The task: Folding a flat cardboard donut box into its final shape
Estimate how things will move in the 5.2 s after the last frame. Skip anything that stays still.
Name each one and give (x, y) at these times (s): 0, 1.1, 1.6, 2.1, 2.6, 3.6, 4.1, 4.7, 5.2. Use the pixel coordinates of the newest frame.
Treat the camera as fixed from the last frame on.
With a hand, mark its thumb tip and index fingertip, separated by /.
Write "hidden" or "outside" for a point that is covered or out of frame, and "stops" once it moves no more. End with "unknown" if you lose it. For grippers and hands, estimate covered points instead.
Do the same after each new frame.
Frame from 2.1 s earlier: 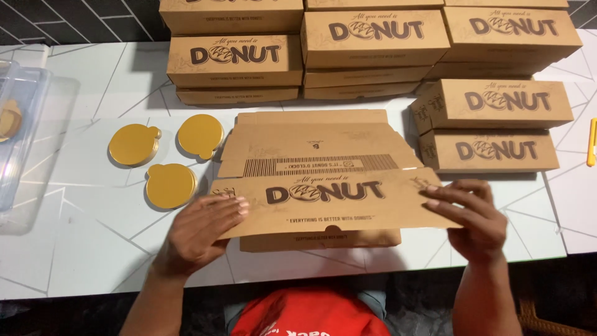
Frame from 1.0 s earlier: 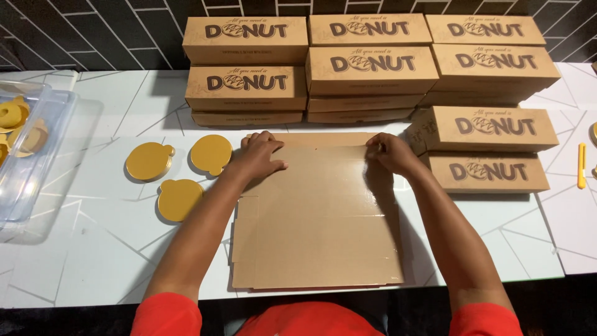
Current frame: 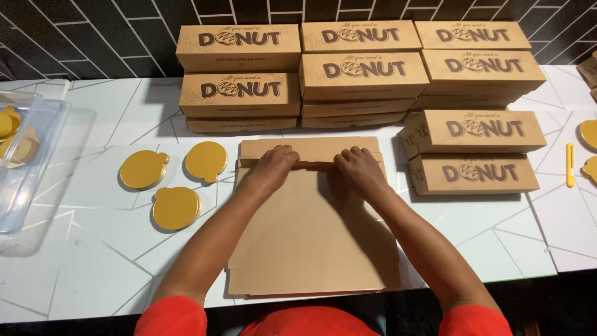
left hand: (289, 165)/(295, 163) (302, 190)/(303, 168) (288, 185)/(282, 169) (272, 184)/(269, 168) (301, 192)/(294, 170) (271, 182)/(258, 163) (270, 176)/(270, 172) (293, 155)/(279, 171) (295, 167)/(286, 164)
right hand: (341, 166)/(339, 163) (346, 184)/(348, 166) (342, 184)/(347, 167) (291, 186)/(289, 166) (340, 182)/(340, 166) (338, 184)/(340, 165) (349, 171)/(347, 165) (362, 160)/(364, 158) (358, 184)/(352, 172)

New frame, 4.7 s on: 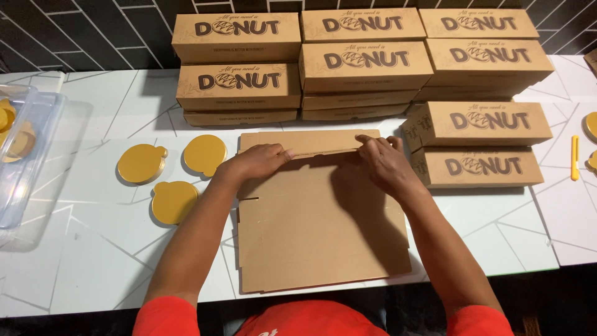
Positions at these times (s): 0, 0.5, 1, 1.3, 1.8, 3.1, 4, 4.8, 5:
flat brown cardboard donut box blank: (322, 217) (319, 213) (321, 203) (321, 214) (320, 219) stops
left hand: (293, 149)/(278, 166) (295, 161)/(286, 158) (275, 163)/(278, 168) (285, 187)/(290, 183) (308, 222)/(295, 193) (320, 202)/(317, 179) (300, 212)/(288, 182) (288, 210)/(277, 182) (289, 210)/(276, 182)
right hand: (363, 154)/(365, 152) (358, 178)/(353, 166) (361, 164)/(355, 157) (344, 189)/(341, 178) (350, 208)/(339, 186) (353, 192)/(355, 175) (344, 197)/(354, 176) (302, 202)/(303, 181) (296, 201)/(299, 179)

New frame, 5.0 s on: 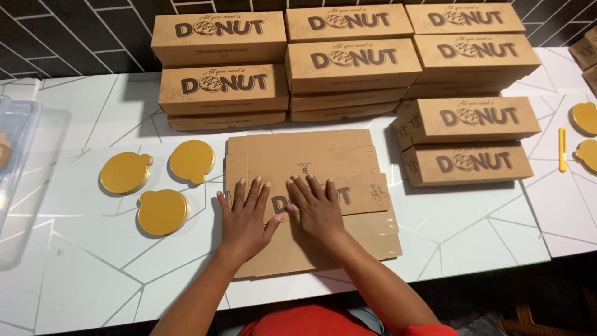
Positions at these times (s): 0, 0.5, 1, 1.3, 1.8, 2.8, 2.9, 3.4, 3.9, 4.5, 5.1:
left hand: (282, 215)/(267, 187) (325, 214)/(317, 183) (280, 234)/(267, 204) (294, 276)/(288, 252) (295, 264)/(291, 249) (287, 239)/(297, 233) (291, 243)/(301, 238) (297, 250)/(309, 241) (319, 260)/(322, 236) (261, 254)/(266, 245) (255, 258)/(264, 249)
right hand: (289, 205)/(290, 183) (344, 198)/(352, 179) (346, 197)/(352, 178) (336, 260)/(330, 226) (342, 253)/(332, 245) (342, 233)/(331, 222) (342, 233)/(335, 229) (324, 259)/(319, 237) (358, 249)/(356, 236) (329, 256)/(325, 237) (375, 245)/(369, 233)

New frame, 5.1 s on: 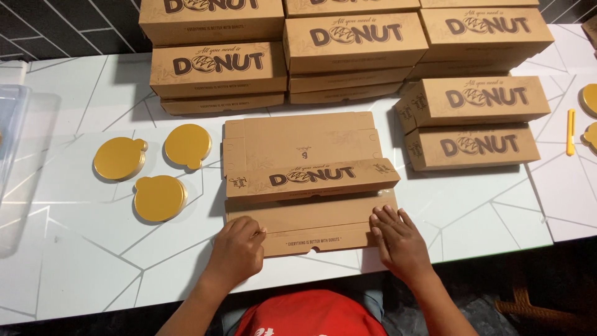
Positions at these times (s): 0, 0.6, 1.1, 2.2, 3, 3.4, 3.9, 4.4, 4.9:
flat brown cardboard donut box blank: (312, 198) (314, 198) (316, 202) (313, 178) (313, 194) (314, 186) (311, 164) stops
left hand: (255, 243)/(263, 234) (252, 239)/(268, 207) (257, 245)/(278, 212) (264, 195)/(263, 198) (259, 234)/(278, 205) (265, 219)/(281, 203) (267, 181)/(268, 161) (290, 188)/(286, 157) (293, 191)/(283, 154)
right hand: (376, 230)/(370, 217) (357, 228)/(355, 205) (350, 235)/(339, 199) (363, 194)/(360, 196) (359, 220)/(343, 201) (349, 208)/(340, 198) (348, 181)/(342, 178) (345, 180)/(332, 153) (324, 181)/(327, 157)

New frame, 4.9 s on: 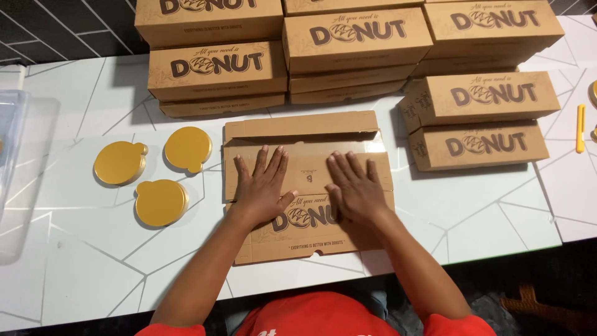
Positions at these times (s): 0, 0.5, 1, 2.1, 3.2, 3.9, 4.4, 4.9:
flat brown cardboard donut box blank: (308, 166) (308, 166) (306, 167) (306, 167) (307, 165) (308, 171) (307, 184) (305, 183)
left hand: (295, 194)/(284, 157) (299, 188)/(288, 156) (271, 187)/(257, 157) (276, 192)/(257, 158) (263, 192)/(249, 158) (241, 212)/(249, 201) (250, 246)/(249, 225) (258, 249)/(253, 241)
right hand: (326, 183)/(329, 159) (342, 180)/(349, 156) (279, 191)/(283, 161) (340, 183)/(347, 156) (355, 187)/(361, 158) (379, 203)/(374, 195) (385, 233)/(379, 207) (383, 230)/(380, 219)

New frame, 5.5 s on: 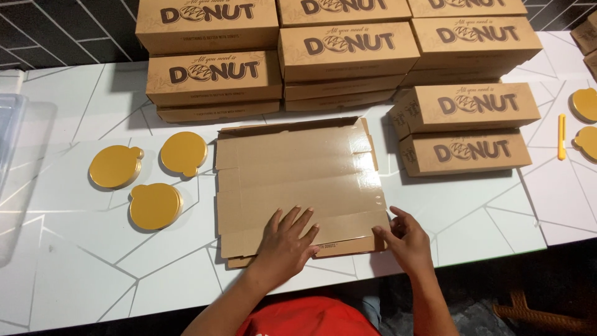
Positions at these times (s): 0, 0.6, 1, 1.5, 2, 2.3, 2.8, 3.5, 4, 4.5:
left hand: (317, 250)/(318, 226) (327, 243)/(334, 225) (328, 237)/(338, 227) (325, 238)/(349, 221) (329, 239)/(348, 222) (334, 233)/(346, 225) (338, 234)/(347, 212) (358, 234)/(342, 194) stops
right hand: (378, 227)/(390, 209) (373, 227)/(385, 219) (366, 229)/(371, 218) (364, 235)/(358, 219) (365, 235)/(358, 218) (370, 211)/(384, 198) (364, 201)/(382, 186) (355, 199)/(355, 177) (364, 175)/(377, 164) (358, 171)/(374, 169)

